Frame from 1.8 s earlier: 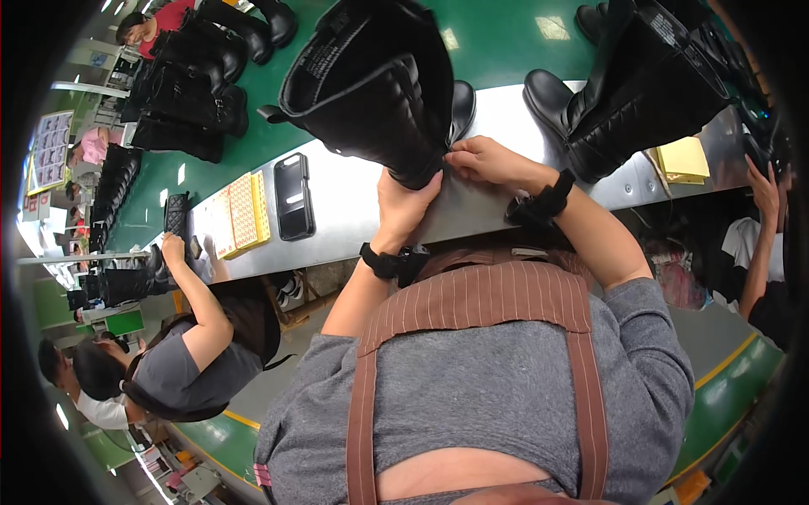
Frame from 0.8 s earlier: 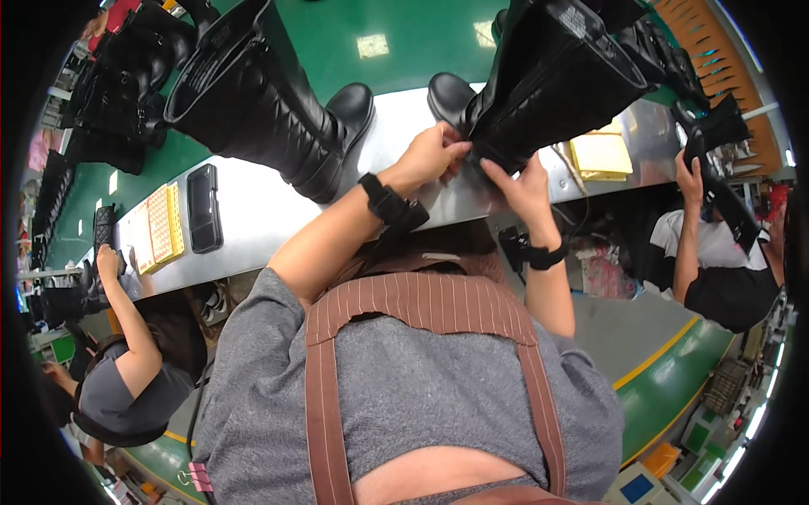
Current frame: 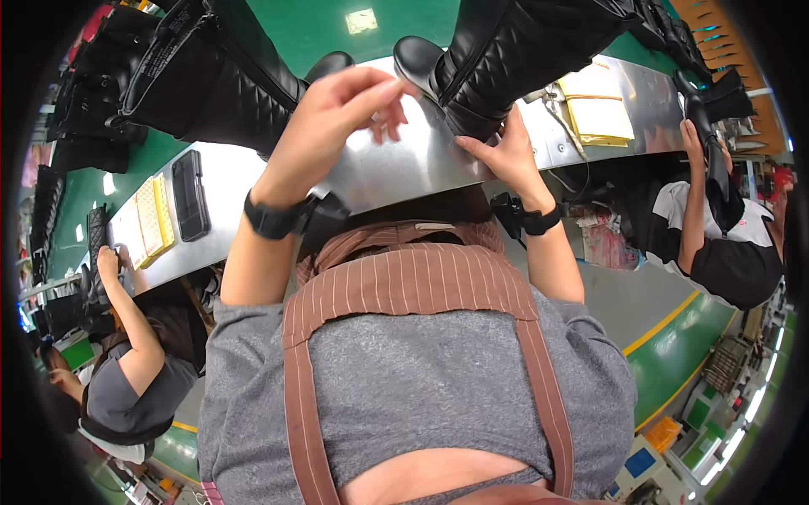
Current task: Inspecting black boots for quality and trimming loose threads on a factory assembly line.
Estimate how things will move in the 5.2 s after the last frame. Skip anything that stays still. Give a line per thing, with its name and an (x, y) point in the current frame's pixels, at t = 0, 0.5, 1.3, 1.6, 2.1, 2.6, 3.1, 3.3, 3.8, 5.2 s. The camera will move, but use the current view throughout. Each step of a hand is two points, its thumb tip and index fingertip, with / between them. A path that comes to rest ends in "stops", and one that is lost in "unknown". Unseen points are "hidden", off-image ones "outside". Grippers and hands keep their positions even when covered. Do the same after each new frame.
tall black quilted boot: (506, 63) (506, 68) (489, 43) (491, 44) (499, 49) (504, 50) (498, 48) (485, 36) (467, 44) (454, 35)
left hand: (393, 85)/(409, 95) (423, 128)/(393, 58) (467, 83)/(460, 52) (465, 79)/(456, 53) (470, 82)/(461, 50) (474, 88)/(462, 53) (477, 82)/(464, 49) (469, 53)/(460, 36) outside/(457, 19) (430, 1)/(454, 19)
right hand: (460, 140)/(487, 91) (465, 136)/(501, 92) (629, 109)/(628, 105) (637, 133)/(638, 130) (592, 87)/(596, 66) (600, 88)/(609, 75) (602, 85)/(593, 78) (586, 81)/(588, 75) (588, 83)/(591, 81) (587, 57)/(593, 62)

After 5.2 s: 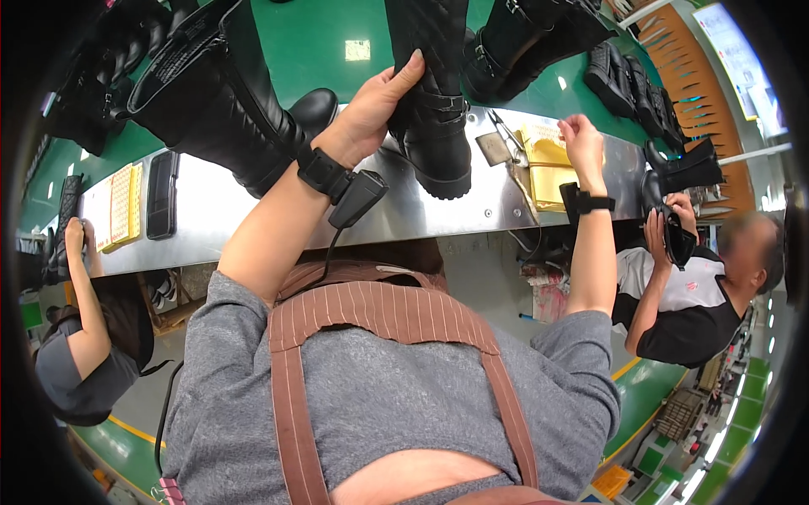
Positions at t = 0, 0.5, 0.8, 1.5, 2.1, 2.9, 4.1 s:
tall black quilted boot: (227, 107) (227, 107) (227, 107) (227, 107) (372, 133) outside outside
tall black quilted boot: (430, 95) (430, 101) (430, 102) (452, 100) (452, 73) outside outside
small round red sticker: (560, 131) (456, 106) (453, 111) hidden hidden hidden hidden
left hand: (418, 55)/(437, 74) (413, 56)/(436, 75) (415, 57)/(440, 77) (252, 169)/(168, 153) (409, 195)/(371, 123) (234, 111)/(242, 109) (246, 111)/(253, 112)
right hand: (560, 122)/(564, 127) (463, 107)/(467, 101) (506, 87)/(513, 80) (485, 94)/(589, 31) (388, 191)/(420, 100) outside (525, 15)/(554, 3)

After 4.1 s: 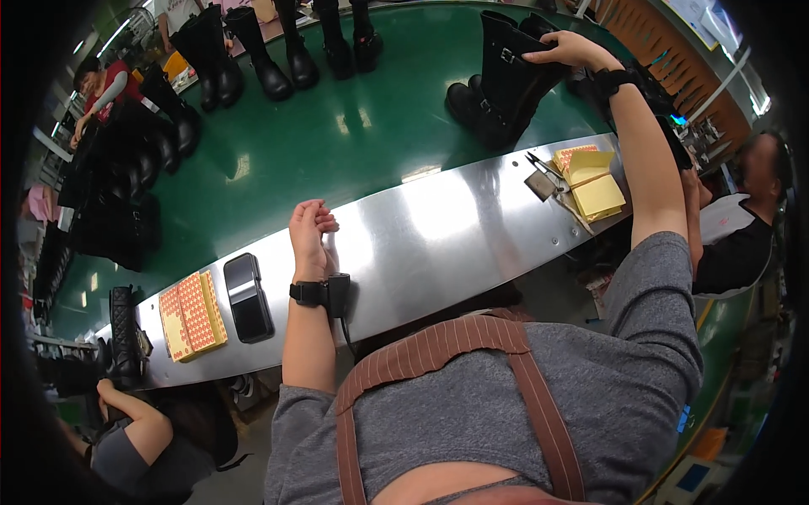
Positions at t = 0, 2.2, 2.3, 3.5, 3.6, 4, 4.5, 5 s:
tall black quilted boot: (499, 88) (307, 192) (305, 191) (313, 196) (313, 196) (313, 196) (306, 192) (301, 165)
tall black quilted boot: (533, 69) (505, 140) (505, 140) (507, 136) (508, 133) (506, 132) (480, 132) (480, 116)
left hand: (313, 202)/(320, 202) (366, 252)/(330, 231) (365, 252)/(329, 230) (463, 201)/(460, 210) (464, 199)/(462, 210) (464, 158)/(478, 164) (371, 256)/(345, 229) (371, 169)/(368, 151)
right hand: (530, 61)/(543, 40) (369, 232)/(385, 249) (369, 227)/(385, 245) (479, 208)/(489, 179) (478, 208)/(488, 180) (473, 211)/(483, 177) (455, 213)/(461, 183) (442, 146)/(421, 142)

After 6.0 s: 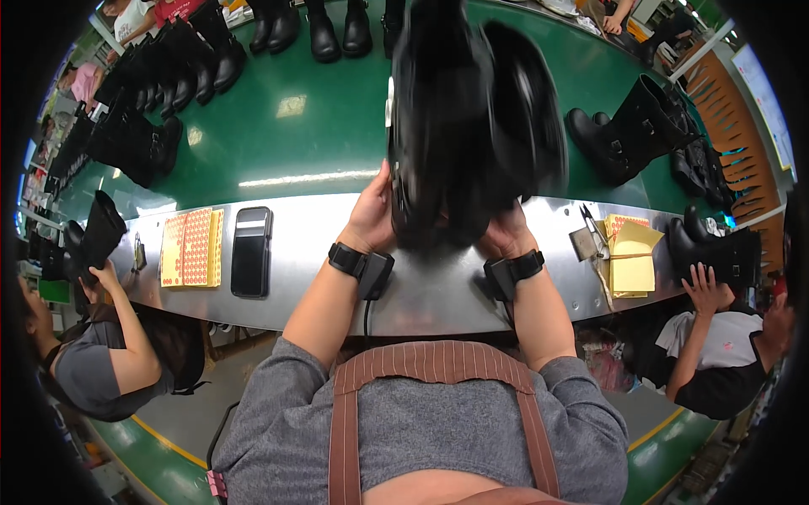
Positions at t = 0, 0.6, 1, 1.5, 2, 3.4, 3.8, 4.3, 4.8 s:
tall black quilted boot: (432, 133) (404, 111) (404, 96) (409, 90) (537, 200) (430, 17) stops
tall black quilted boot: (512, 133) (484, 109) (481, 94) (485, 91) (555, 243) (461, 19) stops
yellow sticker backing sheet: (632, 258) (632, 258) (632, 258) (632, 258) (632, 258) hidden (639, 264) (629, 258) (720, 195)
left hand: (386, 162)/(427, 163) (368, 155)/(395, 151) (370, 155)/(389, 148) (369, 158)/(396, 147) (434, 207)/(465, 211) (410, 183)/(426, 186) (402, 176)/(418, 180) (561, 272)/(572, 252) (601, 319)/(621, 285)
right hand: (495, 170)/(462, 167) (512, 165)/(489, 155) (510, 166)/(487, 155) (508, 175)/(483, 157) (536, 269)/(501, 190) (529, 136)/(535, 117) (666, 256)/(670, 243) (630, 235)/(634, 222) (711, 195)/(714, 200)

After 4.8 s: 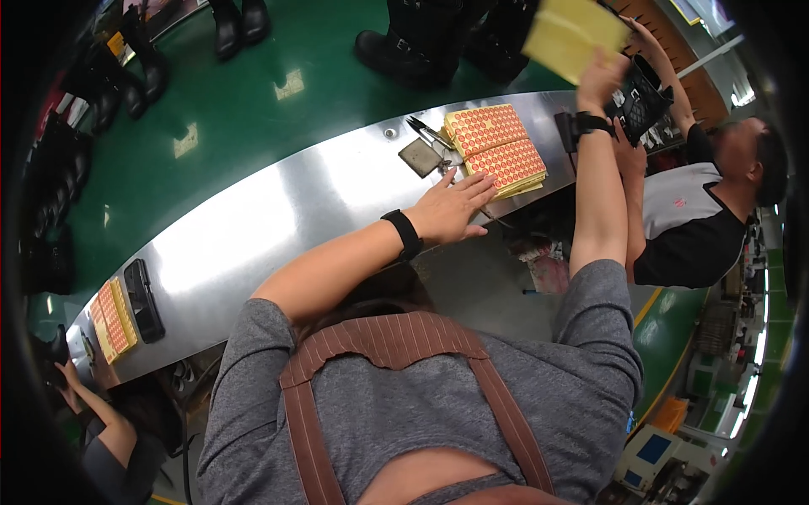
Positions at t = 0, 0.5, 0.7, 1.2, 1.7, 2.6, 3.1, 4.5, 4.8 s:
tall black quilted boot: (415, 48) (415, 48) (415, 48) (415, 48) (415, 48) (415, 48) (415, 48) (209, 191) (161, 223)
tall black quilted boot: hidden hidden hidden hidden hidden hidden (396, 20) (183, 226) (247, 168)
yellow sticker backing sheet: (575, 35) (372, 161) (235, 354) (219, 354) hidden hidden hidden hidden hidden
left hand: (479, 229)/(489, 183) (321, 237)/(324, 213) (221, 362)/(218, 346) (223, 359)/(222, 351) (184, 295)/(187, 283) (238, 281)/(243, 274) (254, 352)/(253, 344) (275, 232)/(176, 183) (212, 250)/(189, 231)
right hand: (570, 44)/(579, 49) (414, 171)/(406, 158) (302, 238)/(297, 232) (254, 294)/(249, 286) (269, 316)/(247, 294) (258, 333)/(243, 311) (242, 325)/(232, 304) (165, 208)/(130, 142) (259, 265)/(290, 152)

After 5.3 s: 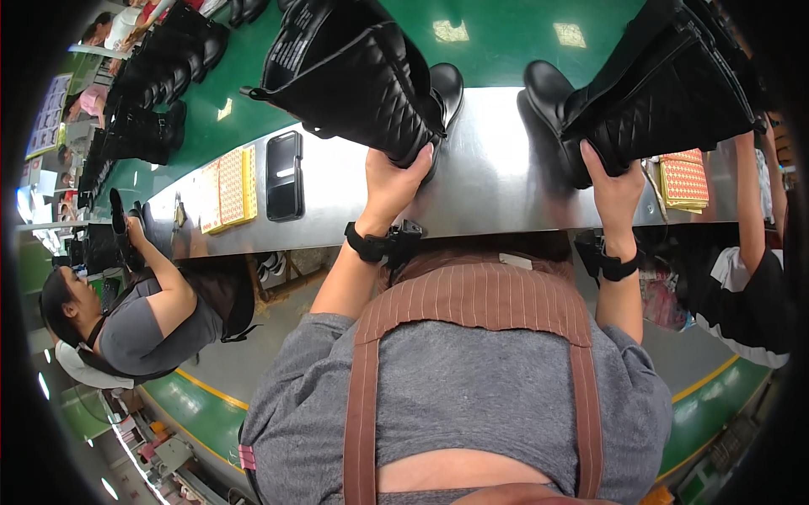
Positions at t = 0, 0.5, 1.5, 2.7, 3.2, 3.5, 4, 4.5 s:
tall black quilted boot: (360, 88) (360, 93) (364, 82) (367, 76) (353, 84) (353, 84) (353, 84) (345, 97)
tall black quilted boot: (638, 101) (639, 109) (639, 109) (639, 109) (635, 109) (642, 109) (628, 100) (580, 92)
left hand: (429, 149)/(415, 129) (434, 158)/(395, 125) (415, 160)/(306, 115) (426, 158)/(394, 133) (534, 154)/(525, 130) (560, 158)/(553, 170) (509, 180)/(495, 196) (433, 142)/(416, 116)
right hand: (582, 145)/(597, 132) (474, 156)/(480, 140) (428, 90)/(434, 119) (475, 121)/(473, 145) (574, 164)/(589, 140) (577, 175)/(579, 158) (567, 176)/(571, 153) (516, 144)/(517, 118)

